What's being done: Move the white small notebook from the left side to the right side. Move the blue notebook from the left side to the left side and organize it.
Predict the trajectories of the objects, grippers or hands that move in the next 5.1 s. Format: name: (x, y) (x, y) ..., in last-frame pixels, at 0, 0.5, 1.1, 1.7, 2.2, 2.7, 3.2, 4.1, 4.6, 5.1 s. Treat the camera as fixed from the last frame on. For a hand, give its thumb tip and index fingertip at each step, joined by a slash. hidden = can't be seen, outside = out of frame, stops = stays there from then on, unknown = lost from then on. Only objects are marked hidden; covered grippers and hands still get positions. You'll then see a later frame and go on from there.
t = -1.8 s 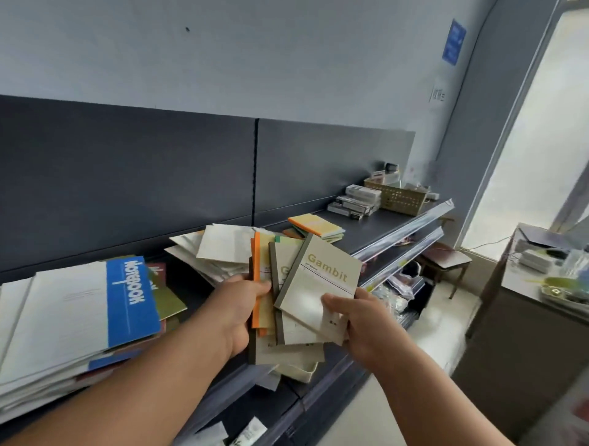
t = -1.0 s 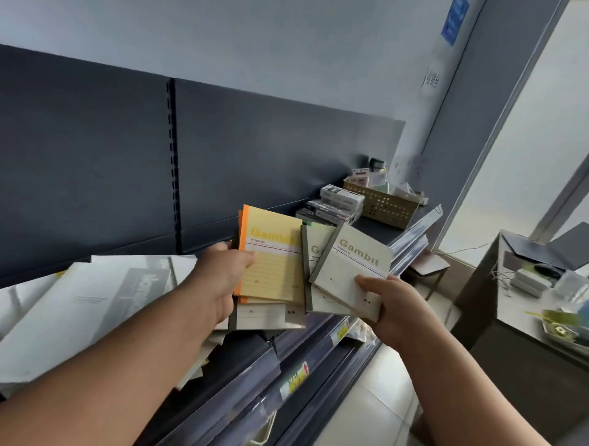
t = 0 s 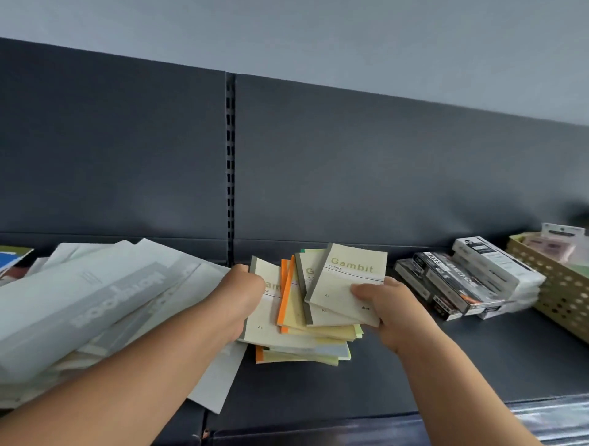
bunch of small white Gambit notebooks: (319, 293) (312, 301) (307, 298) (323, 278) (323, 278) (323, 278) (323, 278) (323, 278) (323, 278) hidden
stack of blue-and-white notebooks: (9, 259) (9, 259) (9, 259) (9, 259) (9, 259) (9, 259) outside outside outside outside
left hand: (255, 286)/(263, 275) (298, 267)/(265, 267) (303, 286)/(264, 248) (164, 289)/(138, 239) outside outside outside outside outside outside
right hand: (350, 289)/(353, 277) (323, 306)/(326, 287) (327, 283)/(335, 267) (227, 281)/(223, 249) outside outside outside outside outside outside

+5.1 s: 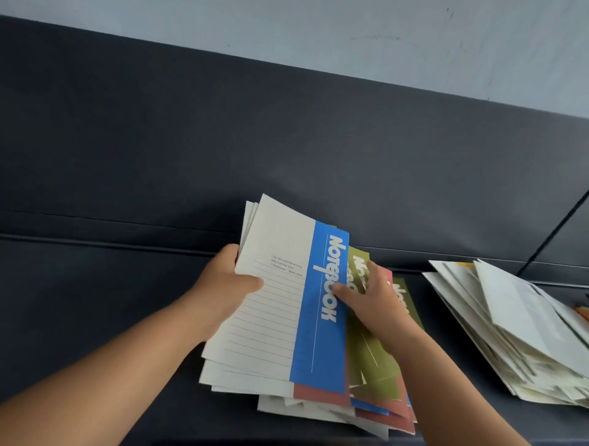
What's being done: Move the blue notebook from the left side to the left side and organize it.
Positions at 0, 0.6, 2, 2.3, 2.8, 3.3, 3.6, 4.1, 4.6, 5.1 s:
stack of blue-and-white notebooks: (290, 299) (242, 281) (160, 236) (158, 238) (150, 239) (127, 238) (126, 238) (138, 217) (157, 225) (175, 306)
left hand: (259, 280)/(262, 258) (207, 263)/(203, 234) (122, 217)/(107, 184) (117, 212)/(101, 164) (104, 179)/(83, 112) (83, 178)/(86, 120) (78, 173)/(80, 119) (68, 192)/(84, 164) (98, 221)/(114, 203) (128, 287)/(133, 289)
right hand: (330, 283)/(358, 270) (293, 261)/(310, 258) (202, 218)/(223, 199) (209, 210)/(233, 178) (209, 181)/(240, 149) (187, 183)/(206, 126) (197, 175)/(205, 144) (214, 191)/(202, 182) (220, 225)/(213, 223) (225, 288)/(230, 290)

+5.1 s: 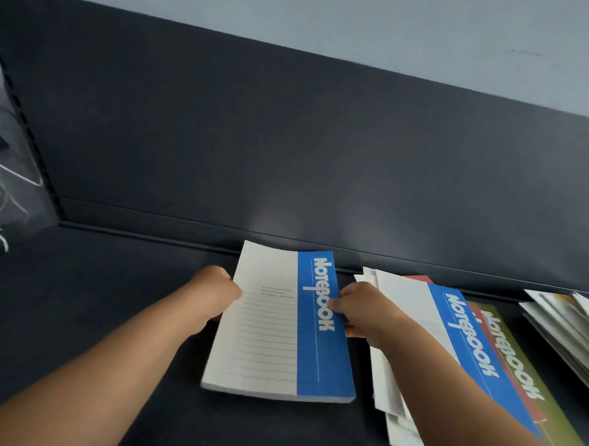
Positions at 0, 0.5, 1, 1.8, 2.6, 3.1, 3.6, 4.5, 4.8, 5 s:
second stack of blue-and-white notebooks: (445, 349) (445, 349) (445, 349) (438, 360) (429, 353) (441, 319) (469, 285) (482, 293) (466, 283) (465, 276)
left hand: (233, 294)/(234, 296) (229, 292)/(232, 286) (351, 291)/(339, 250) (439, 337)/(404, 310) (419, 337)/(383, 324) (437, 327)/(436, 306) (483, 285)/(458, 239) (464, 236)/(493, 188) (445, 266)/(452, 229) (437, 259)/(448, 231)
right hand: (326, 303)/(331, 305) (331, 298)/(338, 297) (389, 310)/(397, 279) (496, 353)/(509, 334) (487, 366)/(494, 328) (495, 335)/(503, 315) (524, 295)/(547, 275) (571, 249)/outside (531, 275)/(535, 258) (530, 270)/(533, 261)

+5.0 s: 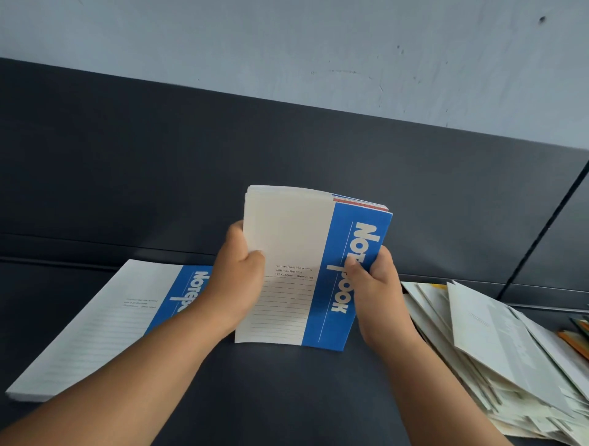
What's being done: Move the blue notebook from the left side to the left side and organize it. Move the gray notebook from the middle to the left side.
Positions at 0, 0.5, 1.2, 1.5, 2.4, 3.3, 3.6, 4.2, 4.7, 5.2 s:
second stack of blue-and-white notebooks: (306, 269) (307, 269) (222, 288) (183, 301) (187, 326) (190, 313) (191, 311) (171, 273) stops
left hand: (254, 250)/(262, 223) (256, 266)/(261, 240) (158, 249)/(166, 244) (107, 262)/(107, 263) (90, 290)/(96, 287) (42, 401)/(75, 294) (43, 400)/(70, 320) (132, 380)/(138, 288) outside/(420, 357) (529, 356)/(498, 318)
right hand: (348, 255)/(347, 246) (342, 279)/(340, 264) (246, 264)/(249, 267) (191, 280)/(194, 281) (181, 298)/(184, 306) (133, 401)/(177, 314) (135, 398)/(176, 316) (184, 395)/(219, 315) outside/(514, 411) outside

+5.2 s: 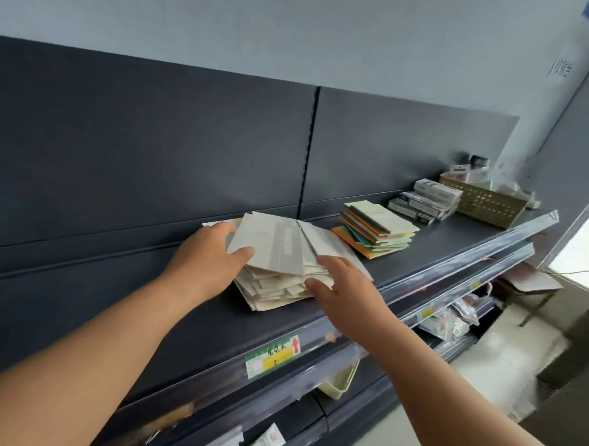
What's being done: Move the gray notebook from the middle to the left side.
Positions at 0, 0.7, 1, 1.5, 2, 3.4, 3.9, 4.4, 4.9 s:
bunch of gray-and-white notebooks: (271, 244) (271, 254) (265, 255) (269, 258) (275, 257) (273, 229) (215, 200) (131, 227) (132, 252)
left hand: (250, 243)/(238, 224) (277, 245)/(253, 231) (269, 242)/(259, 238) (275, 241)/(253, 239) (279, 243)/(249, 224) (281, 222)/(276, 210) (212, 213)/(205, 189) (95, 254)/(87, 228) (80, 268)/(65, 236)
right hand: (305, 275)/(315, 250) (294, 237)/(298, 238) (309, 236)/(303, 226) (313, 231)/(310, 223) (311, 233)/(315, 230) (309, 219)/(321, 204) (257, 207)/(257, 197) (171, 236)/(170, 220) (149, 252)/(152, 231)

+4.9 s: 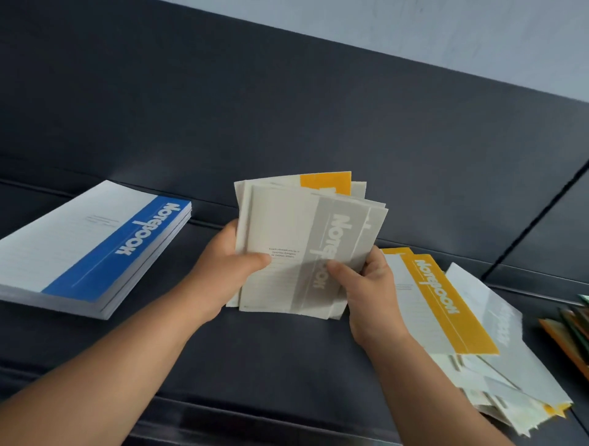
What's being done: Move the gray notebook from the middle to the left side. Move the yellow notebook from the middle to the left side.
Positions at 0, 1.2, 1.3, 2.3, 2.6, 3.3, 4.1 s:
bunch of gray-and-white notebooks: (302, 248) (310, 259) (312, 261) (292, 272) (284, 278) (280, 281) (253, 277)
bunch of yellow-and-white notebooks: (428, 303) (428, 303) (428, 303) (428, 303) (428, 303) (428, 303) (411, 303)
left hand: (269, 257)/(270, 224) (276, 225)/(271, 161) (278, 234)/(272, 179) (258, 248)/(265, 251) (252, 252)/(250, 262) (248, 252)/(242, 252) (385, 283)/(363, 275)
right hand: (326, 265)/(336, 245) (345, 235)/(378, 198) (339, 242)/(367, 211) (332, 281)/(322, 278) (323, 285)/(312, 285) (322, 277)/(327, 272) (440, 302)/(445, 285)

